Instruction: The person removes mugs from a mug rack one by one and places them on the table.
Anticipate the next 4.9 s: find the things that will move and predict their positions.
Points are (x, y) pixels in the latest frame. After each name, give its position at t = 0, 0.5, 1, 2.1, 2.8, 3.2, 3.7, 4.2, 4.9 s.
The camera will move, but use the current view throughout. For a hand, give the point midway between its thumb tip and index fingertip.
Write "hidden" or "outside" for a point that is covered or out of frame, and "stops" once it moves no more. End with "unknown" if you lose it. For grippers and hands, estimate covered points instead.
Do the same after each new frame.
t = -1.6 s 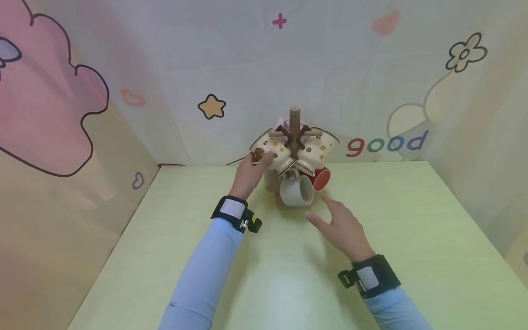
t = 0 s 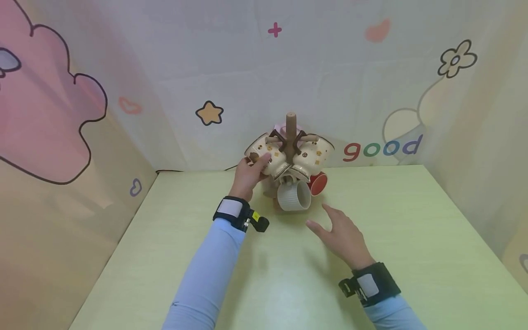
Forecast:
cream patterned mug with brown handle: (266, 155) (259, 153) (250, 158) (246, 188) (267, 206) (280, 214) (294, 227) (297, 232) (299, 237)
left hand: (266, 155) (258, 154) (250, 158) (250, 186) (270, 204) (281, 213) (293, 224) (298, 228) (301, 231)
right hand: (317, 210) (314, 211) (316, 212) (322, 214) (317, 217) (314, 219) (309, 236) (310, 244) (313, 247)

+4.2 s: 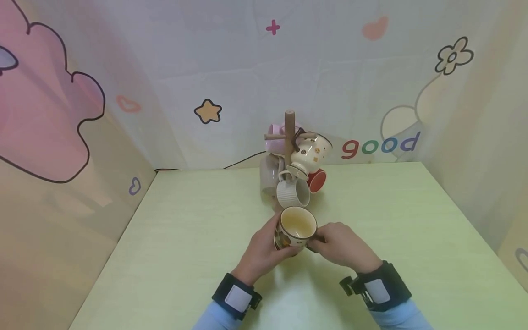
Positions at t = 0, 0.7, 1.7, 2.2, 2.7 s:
cream patterned mug with brown handle: (296, 229) (298, 234) (317, 232) (337, 228) (355, 227)
left hand: (297, 225) (300, 228) (274, 226) (261, 231) (258, 232)
right hand: (309, 240) (312, 244) (329, 240) (344, 238) (361, 239)

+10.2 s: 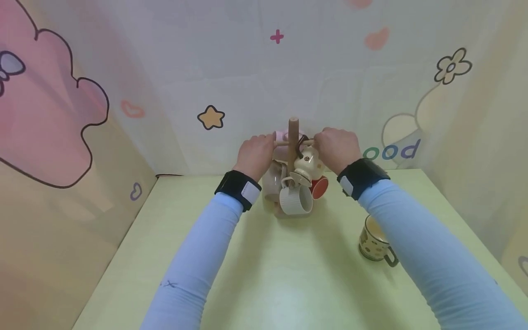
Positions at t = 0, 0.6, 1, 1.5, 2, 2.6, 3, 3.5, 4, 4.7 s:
pink mug: (281, 144) (280, 145) (278, 145) (279, 141) (271, 146) (274, 155) (271, 156) stops
left hand: (278, 144) (276, 153) (278, 154) (285, 156) (286, 156) (272, 147) (266, 137) (278, 131) (281, 135) (277, 138)
right hand: (318, 149) (318, 146) (317, 143) (315, 142) (316, 140) (317, 136) (298, 153) (287, 156) (291, 158) (294, 163)

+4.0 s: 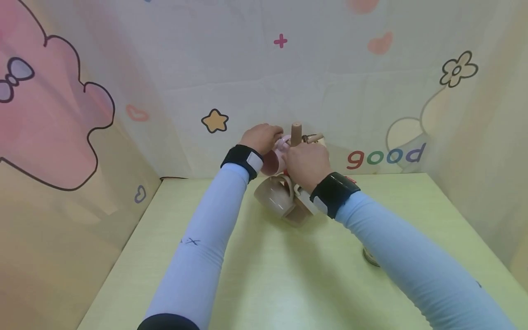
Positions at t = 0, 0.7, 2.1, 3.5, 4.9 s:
pink mug: (275, 160) (273, 163) (279, 169) (287, 172) (293, 174)
left hand: (284, 139) (280, 141) (276, 147) (281, 156) (285, 160)
right hand: (294, 162) (297, 166) (311, 157) (314, 148) (315, 145)

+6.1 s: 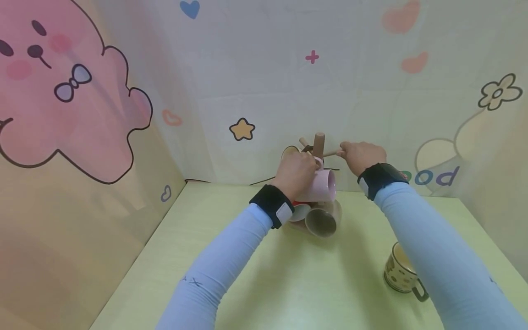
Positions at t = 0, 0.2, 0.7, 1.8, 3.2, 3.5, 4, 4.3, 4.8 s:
left hand: (313, 175) (312, 174) (312, 174) (312, 172) (308, 191) (316, 194) (321, 190) stops
right hand: (340, 156) (340, 156) (340, 156) (340, 154) (344, 195) (343, 204) (345, 210) unknown

